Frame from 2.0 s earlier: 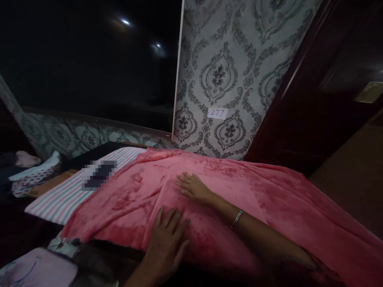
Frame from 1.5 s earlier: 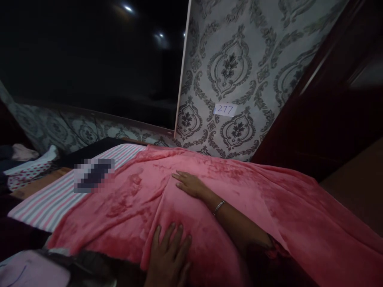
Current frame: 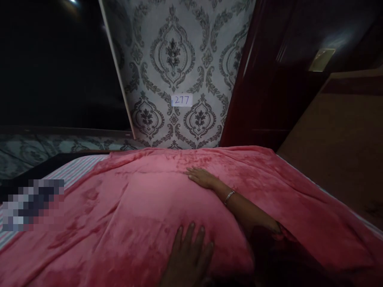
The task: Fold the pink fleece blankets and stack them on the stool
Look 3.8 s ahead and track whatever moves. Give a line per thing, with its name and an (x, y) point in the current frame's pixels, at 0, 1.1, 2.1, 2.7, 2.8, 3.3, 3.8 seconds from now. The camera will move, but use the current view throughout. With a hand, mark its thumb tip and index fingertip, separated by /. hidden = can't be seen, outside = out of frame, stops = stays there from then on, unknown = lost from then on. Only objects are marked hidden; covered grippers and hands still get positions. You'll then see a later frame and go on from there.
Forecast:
left hand: (205, 271)/(212, 244) (231, 275)/(241, 250) (183, 268)/(186, 248) (177, 274)/(183, 249) (162, 272)/(171, 247) (167, 269)/(164, 243) (156, 270)/(161, 244)
right hand: (188, 177)/(184, 173) (202, 181)/(199, 173) (167, 197)/(161, 185) (169, 182)/(168, 172) (162, 186)/(160, 174) (144, 199)/(140, 186) (147, 188)/(147, 178)

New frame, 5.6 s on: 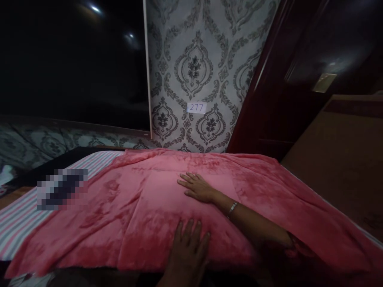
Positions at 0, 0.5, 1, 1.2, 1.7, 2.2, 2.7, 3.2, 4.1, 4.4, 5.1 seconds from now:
small folded pink fleece blanket: (187, 217) (187, 217) (187, 217) (187, 217) (187, 217) (191, 215) (205, 159) (189, 199) (192, 201) (195, 200) (188, 197)
left hand: (206, 253)/(210, 233) (200, 250)/(210, 233) (234, 260)/(244, 238) (228, 254)/(239, 238) (178, 193)/(177, 179) (165, 173)/(158, 178) (148, 127)/(144, 118) (127, 233)/(133, 218) (143, 217)/(131, 223) (140, 211)/(137, 204) (172, 211)/(170, 192)
right hand: (183, 193)/(177, 182) (186, 177)/(184, 168) (212, 198)/(204, 186) (209, 184)/(206, 175) (220, 179)/(218, 174) (219, 177)/(219, 175) (253, 138)/(252, 127) (248, 234)/(240, 223) (243, 216)/(247, 221) (246, 215)/(245, 212) (207, 213)/(207, 196)

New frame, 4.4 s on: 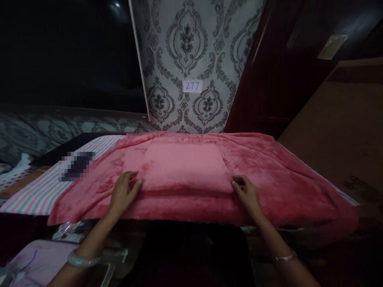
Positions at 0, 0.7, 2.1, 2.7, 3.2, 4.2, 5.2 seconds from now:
left hand: (142, 179)/(139, 175) (170, 181)/(167, 167) (191, 194)/(197, 179) (191, 196)/(197, 182) (193, 172)/(195, 160) (173, 146)/(172, 142) (159, 148)/(154, 144)
right hand: (233, 180)/(233, 179) (201, 181)/(201, 168) (183, 165)/(176, 158) (201, 148)/(203, 143) (188, 169)/(186, 158) (182, 157)/(180, 150) (203, 148)/(205, 143)

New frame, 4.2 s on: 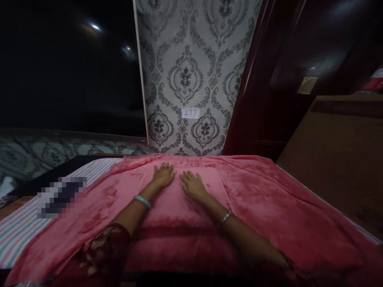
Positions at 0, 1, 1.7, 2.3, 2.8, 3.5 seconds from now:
left hand: (173, 172)/(172, 167) (158, 174)/(153, 169) (175, 206)/(171, 191) (144, 205)/(146, 194) (182, 225)/(183, 207) (152, 209)/(154, 202)
right hand: (182, 185)/(180, 176) (204, 174)/(205, 168) (195, 199)/(196, 187) (219, 200)/(218, 190) (193, 217)/(191, 202) (213, 207)/(210, 198)

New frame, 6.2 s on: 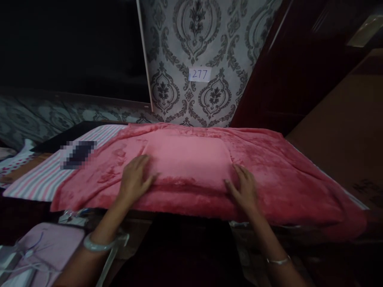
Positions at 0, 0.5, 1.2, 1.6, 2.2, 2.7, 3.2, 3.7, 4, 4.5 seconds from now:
left hand: (156, 174)/(153, 159) (165, 183)/(175, 175) (159, 184)/(169, 175) (149, 181)/(160, 176) (145, 175)/(151, 166) (164, 171)/(158, 157) (182, 187)/(187, 173) (180, 182)/(185, 172) (181, 165)/(185, 155) (162, 146)/(163, 139)
right hand: (224, 179)/(229, 165) (226, 188)/(211, 174) (228, 189)/(216, 176) (231, 188)/(217, 178) (227, 182)/(220, 172) (198, 179)/(195, 166) (191, 164)/(186, 155) (197, 154)/(195, 145) (175, 174)/(170, 162) (176, 173)/(170, 162)

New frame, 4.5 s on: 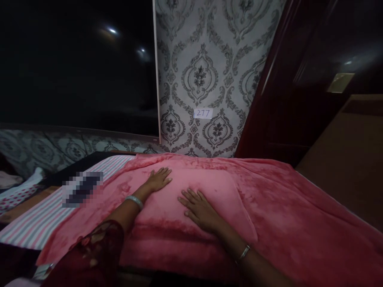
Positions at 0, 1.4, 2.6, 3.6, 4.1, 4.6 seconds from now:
small folded pink fleece blanket: (196, 201) (196, 201) (200, 192) (194, 200) (198, 188) (196, 203)
left hand: (170, 179)/(171, 171) (172, 177)/(167, 169) (147, 190)/(153, 178) (167, 168)/(164, 165) (166, 160)/(162, 152) (176, 166)/(172, 157)
right hand: (184, 213)/(179, 199) (215, 183)/(217, 175) (259, 204)/(249, 189) unknown

